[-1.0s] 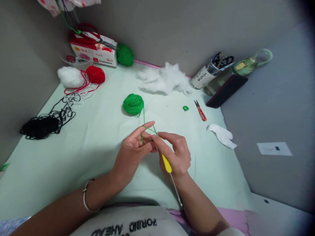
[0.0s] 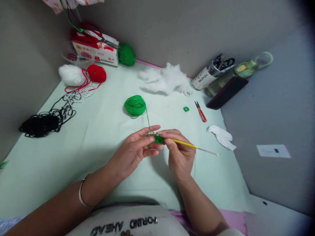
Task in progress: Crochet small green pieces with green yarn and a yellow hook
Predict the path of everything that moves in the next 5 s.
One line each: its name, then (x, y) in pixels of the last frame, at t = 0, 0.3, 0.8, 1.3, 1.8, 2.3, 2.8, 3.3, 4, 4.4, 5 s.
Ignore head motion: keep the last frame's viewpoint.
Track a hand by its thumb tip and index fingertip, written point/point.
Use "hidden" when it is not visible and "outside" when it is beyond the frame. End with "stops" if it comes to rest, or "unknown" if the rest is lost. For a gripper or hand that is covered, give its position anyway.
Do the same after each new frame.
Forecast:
yellow crochet hook: (184, 144) (185, 136) (192, 134) (178, 177) (194, 144) (195, 148) (170, 165) (187, 142) (194, 147) (194, 148) (176, 167)
small green crochet piece: (159, 140) (159, 137) (158, 139) (156, 138) (159, 141) (155, 140) (155, 144) (159, 143) (156, 142) (156, 143) (157, 149)
right hand: (167, 138)/(163, 136) (172, 134)/(166, 133) (180, 133)/(172, 136) (160, 150)/(153, 146) (176, 138)/(168, 139) (173, 143)/(167, 139) (161, 145)/(154, 138) (167, 138)/(163, 135) (176, 142)/(169, 140) (174, 143)/(167, 142) (161, 148)/(155, 141)

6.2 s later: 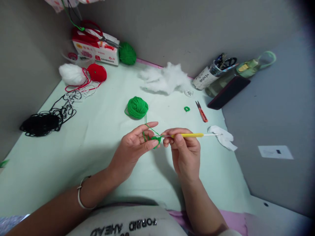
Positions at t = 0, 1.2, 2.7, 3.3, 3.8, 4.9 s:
yellow crochet hook: (190, 135) (189, 153) (190, 155) (183, 163) (177, 165) (187, 157)
left hand: (159, 140)/(158, 124) (150, 139)/(157, 129) (152, 139)/(155, 134) (154, 137)/(153, 122) (152, 135)/(149, 121) (157, 137)/(154, 123)
right hand: (176, 134)/(170, 134) (168, 146)/(161, 146) (168, 146)/(162, 146) (165, 146)/(158, 147) (160, 148)/(154, 145) (163, 146)/(157, 142)

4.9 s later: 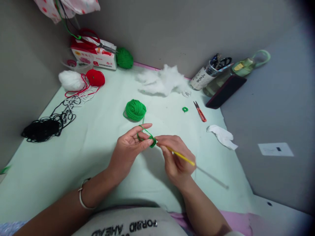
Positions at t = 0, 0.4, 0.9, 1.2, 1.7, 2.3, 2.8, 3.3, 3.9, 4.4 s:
yellow crochet hook: (183, 157) (181, 163) (192, 147) (190, 148) (187, 139) (185, 133) (188, 136) (190, 138) (192, 141) (184, 143)
small green crochet piece: (153, 142) (152, 144) (152, 142) (150, 142) (152, 143) (153, 150) (152, 146) (152, 146) (153, 146) (155, 148)
left hand: (154, 139)/(151, 125) (152, 139)/(154, 124) (153, 139)/(150, 122) (150, 139)/(151, 124) (155, 142)/(152, 120) (158, 148)/(160, 127) (155, 143)/(156, 127) (155, 143)/(155, 125) (157, 143)/(153, 123) (158, 145)/(150, 119)
right hand: (161, 148)/(154, 144) (163, 148)/(155, 144) (174, 143)/(168, 142) (173, 143)/(166, 144) (173, 138)/(167, 139) (177, 133)/(172, 138) (176, 135)/(171, 136) (176, 137)/(170, 139) (175, 140)/(169, 142) (168, 141)/(162, 141)

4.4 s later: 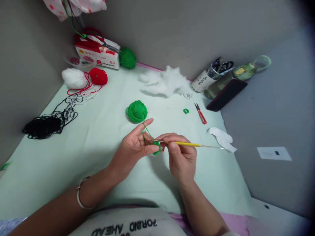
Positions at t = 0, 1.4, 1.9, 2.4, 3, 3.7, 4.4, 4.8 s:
yellow crochet hook: (187, 144) (186, 154) (166, 176) (190, 154) (189, 140) (189, 140) (192, 150) (190, 139)
small green crochet piece: (157, 148) (154, 144) (151, 139) (151, 144) (155, 147) stops
left hand: (161, 146)/(152, 119) (152, 143)/(152, 123) (155, 139)/(150, 121) (155, 139)/(151, 120) (158, 143)/(154, 120) (158, 141)/(158, 124) (158, 142)/(153, 120) (156, 142)/(151, 120)
right hand: (171, 142)/(165, 142) (166, 150)/(158, 149) (156, 153)/(146, 149) (171, 146)/(166, 142) (174, 139)/(169, 139) (175, 138)/(170, 139) (173, 144)/(167, 143) (178, 138)/(170, 140)

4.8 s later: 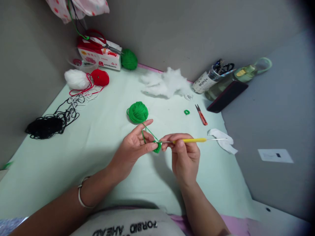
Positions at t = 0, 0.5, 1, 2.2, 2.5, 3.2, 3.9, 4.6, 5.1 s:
yellow crochet hook: (191, 140) (192, 150) (178, 178) (190, 140) (187, 140) (190, 137) (183, 134) (183, 139) (193, 141)
small green crochet piece: (157, 147) (156, 146) (154, 144) (157, 149) (157, 150) (157, 150) (160, 142) (155, 146) (151, 142)
left hand: (157, 143)/(152, 120) (158, 143)/(153, 121) (154, 145)/(152, 130) (160, 145)/(157, 121) (162, 147)/(157, 124) (162, 147)/(159, 126) (164, 147)/(153, 121) (160, 142)/(152, 122) (156, 137)/(154, 122)
right hand: (179, 139)/(171, 141) (174, 146)/(166, 145) (159, 155)/(152, 150) (178, 139)/(172, 140) (176, 139)/(169, 140) (180, 136)/(173, 139) (175, 131)/(169, 133) (170, 137)/(164, 138) (176, 139)/(171, 139)

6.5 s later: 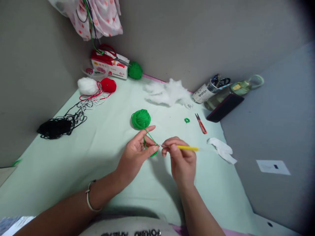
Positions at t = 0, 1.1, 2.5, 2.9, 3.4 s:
yellow crochet hook: (186, 147) (185, 155) (197, 149) (176, 165) (175, 164)
left hand: (161, 145)/(156, 127) (161, 145)/(159, 129) (161, 142)/(163, 133) (161, 143)/(161, 131) (162, 143)/(163, 133)
right hand: (170, 146)/(164, 147) (168, 148)/(162, 147) (181, 146)/(174, 144) (163, 151)/(158, 144) (165, 150)/(160, 144)

